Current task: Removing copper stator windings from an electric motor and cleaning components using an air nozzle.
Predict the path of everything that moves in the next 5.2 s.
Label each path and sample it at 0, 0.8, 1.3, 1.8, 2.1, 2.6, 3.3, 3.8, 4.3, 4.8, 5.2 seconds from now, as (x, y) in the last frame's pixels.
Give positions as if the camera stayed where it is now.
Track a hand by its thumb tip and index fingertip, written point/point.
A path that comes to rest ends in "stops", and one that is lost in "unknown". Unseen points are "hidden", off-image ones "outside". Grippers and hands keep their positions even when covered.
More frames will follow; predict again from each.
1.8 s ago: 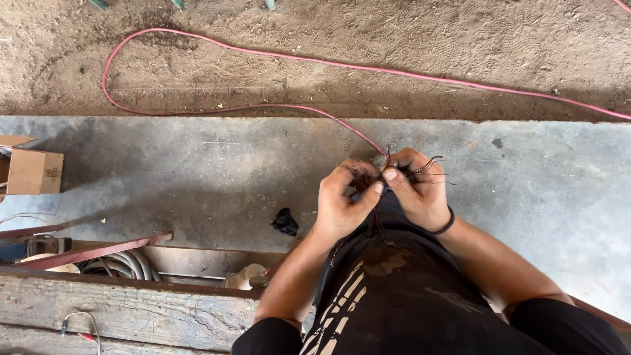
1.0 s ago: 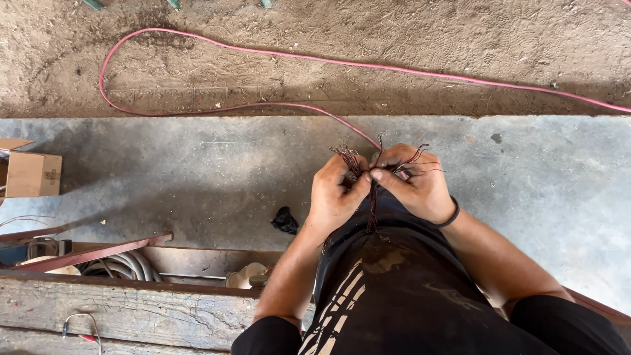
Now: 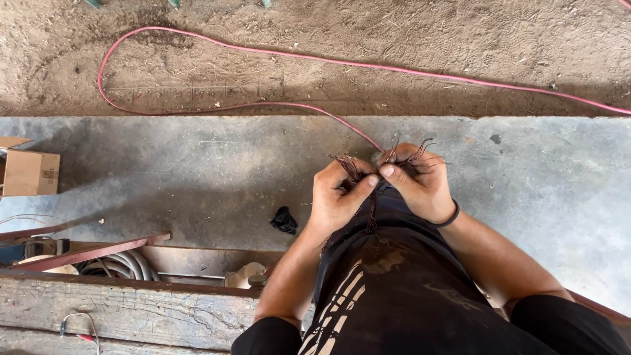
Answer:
bundle of copper wire strands: (375, 177) (375, 178) (375, 176) (375, 176) (374, 180) (370, 184) (349, 191) (342, 193) (340, 194) (335, 200) (340, 204)
left hand: (374, 175)/(371, 172) (376, 177)/(370, 172) (374, 175)/(368, 172) (373, 174)/(365, 172) (372, 178)/(359, 176) (370, 177)/(378, 182) (387, 195)/(379, 199) (374, 193)/(373, 190) (371, 192)/(369, 189) stops
right hand: (382, 166)/(385, 164) (388, 160)/(390, 160) (385, 161)/(387, 160) (384, 162)/(383, 158) (393, 161)/(390, 165) (394, 157)/(393, 158) (420, 212)/(428, 237) (404, 211)/(407, 220) (408, 207)/(407, 207) (404, 213)/(402, 197) (411, 212)/(409, 213)

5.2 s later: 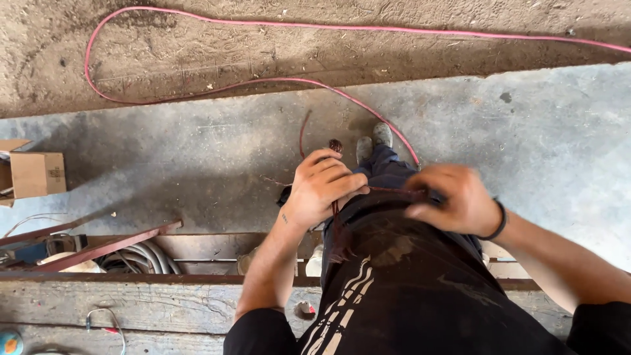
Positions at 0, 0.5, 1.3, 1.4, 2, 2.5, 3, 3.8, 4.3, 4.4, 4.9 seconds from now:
bundle of copper wire strands: (335, 197) (351, 192) (389, 180) (386, 180) (379, 194) (383, 196) (383, 196) (381, 196) (383, 194) stops
left hand: (365, 187)/(365, 183) (353, 189)/(358, 174) (394, 179)/(389, 172) (391, 180)/(386, 174) (378, 177)/(380, 176) (376, 184)/(377, 184) (378, 184)/(378, 182) (379, 181)/(378, 179) (385, 182)/(384, 177) (384, 181)/(384, 177) (387, 184)/(378, 176)
right hand: (412, 200)/(410, 200) (429, 174)/(427, 195) (398, 165)/(403, 153) (390, 162)/(397, 159) (396, 163)/(406, 173) (392, 173)/(401, 180) (399, 168)/(403, 132) (413, 178)/(421, 170) (385, 173)/(385, 154) (378, 172)/(381, 161) (382, 178)/(386, 173)

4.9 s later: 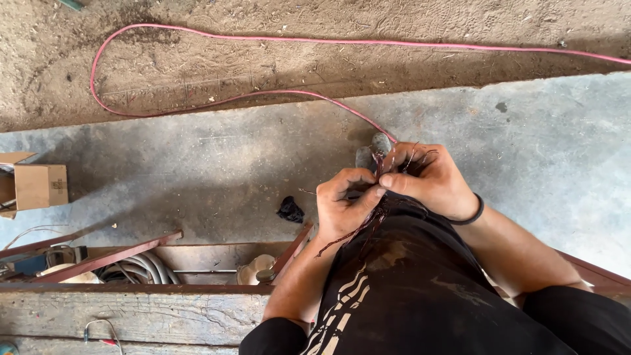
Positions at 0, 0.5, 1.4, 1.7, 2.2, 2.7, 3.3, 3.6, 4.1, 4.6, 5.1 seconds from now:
bundle of copper wire strands: (381, 197) (377, 199) (378, 198) (378, 196) (370, 196) (364, 197) (364, 196) (363, 196) (364, 196) (366, 197) (371, 197)
left hand: (381, 188)/(372, 180) (377, 184)/(375, 180) (374, 186)/(369, 183) (375, 184)/(371, 178) (366, 180)/(361, 173) (356, 178)/(352, 171) (359, 179)/(354, 173) (358, 180)/(354, 173) (359, 181)/(355, 176) (366, 184)/(362, 178) (369, 187)/(364, 182)
right hand: (376, 182)/(380, 177) (377, 186)/(378, 176) (383, 171)/(382, 171) (382, 178)/(387, 168) (388, 170)/(388, 162) (419, 166)/(394, 156) (407, 170)/(408, 168) (407, 175)/(410, 172) (412, 173)/(418, 164) (382, 174)/(369, 160) (373, 175)/(377, 171)

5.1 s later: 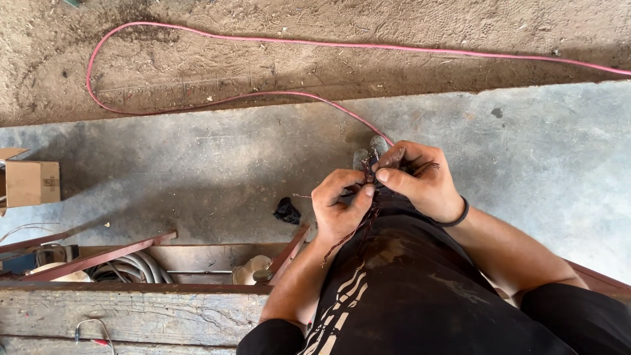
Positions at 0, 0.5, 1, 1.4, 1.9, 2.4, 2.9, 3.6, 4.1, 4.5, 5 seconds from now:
bundle of copper wire strands: (373, 195) (374, 196) (370, 196) (377, 196) (374, 197) (364, 188) (333, 166) (316, 169) (312, 170) (346, 191) (368, 194)
left hand: (371, 185)/(366, 180) (369, 185)/(369, 182) (363, 177)/(358, 176) (375, 188)/(374, 190) (371, 186)/(355, 181) (379, 176)/(381, 181) (369, 165)/(371, 160) (357, 183)/(357, 187) (348, 183)/(348, 187) (363, 186)/(366, 181) (375, 197)/(375, 188)
right hand: (375, 174)/(379, 170) (384, 173)/(382, 169) (384, 170)/(380, 162) (377, 190)/(374, 178) (421, 162)/(409, 181) (494, 133)/(475, 147) (414, 175)/(414, 177) (407, 203)/(407, 224) (414, 188)/(420, 211) (414, 189)/(416, 180) (424, 172)/(420, 183)

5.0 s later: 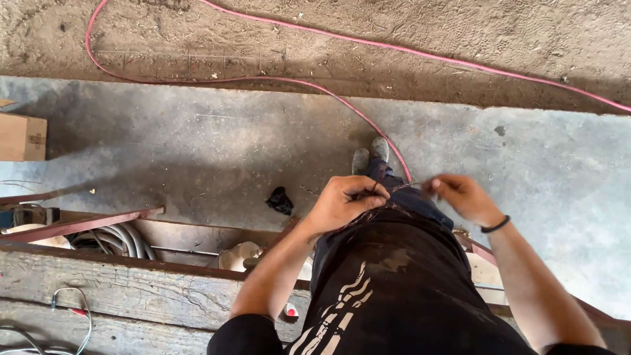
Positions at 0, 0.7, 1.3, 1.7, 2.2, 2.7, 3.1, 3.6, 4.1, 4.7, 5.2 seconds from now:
bundle of copper wire strands: (375, 195) (384, 206) (382, 212) (375, 212) (375, 212) (382, 214) (393, 213) stops
left hand: (385, 200)/(386, 191) (383, 187)/(391, 186) (375, 183)/(376, 172) (365, 185)/(365, 174) (368, 187)/(370, 179) (391, 190)/(386, 188) (402, 192)/(397, 194) (403, 189)/(399, 181) stops
right hand: (432, 180)/(427, 190) (398, 175)/(399, 178) (422, 156)/(405, 159) (387, 175)/(385, 171) (380, 179)/(378, 170) (396, 181)/(400, 173) (399, 182)/(405, 179) (406, 181)/(415, 156) (405, 182)/(412, 165) (405, 182)/(411, 165) (406, 182)/(416, 169)

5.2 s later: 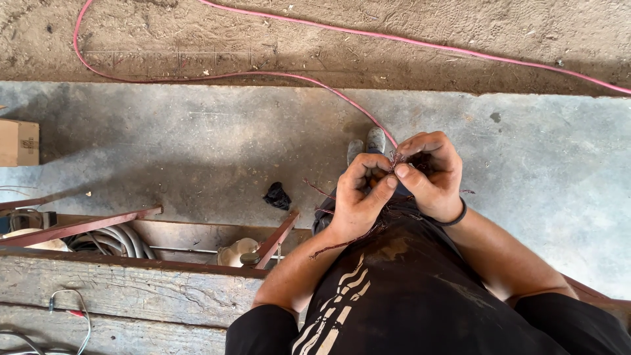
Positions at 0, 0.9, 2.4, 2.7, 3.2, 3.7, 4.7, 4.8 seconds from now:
bundle of copper wire strands: (386, 199) (386, 199) (331, 138) (331, 138) (324, 145) (350, 176) (381, 168) (382, 167)
left hand: (394, 176)/(391, 168) (396, 177)/(391, 169) (383, 165)/(383, 163) (375, 162)/(373, 161) (364, 164)/(365, 164) (341, 165)/(348, 157) (370, 172)/(381, 155) (362, 174)/(377, 152)
right hand: (397, 166)/(407, 152) (397, 167)/(402, 151) (427, 175)/(425, 215) (401, 191)/(412, 164) (395, 194)/(400, 175) (419, 186)/(411, 205) (449, 158)/(459, 128) (426, 176)/(451, 129)

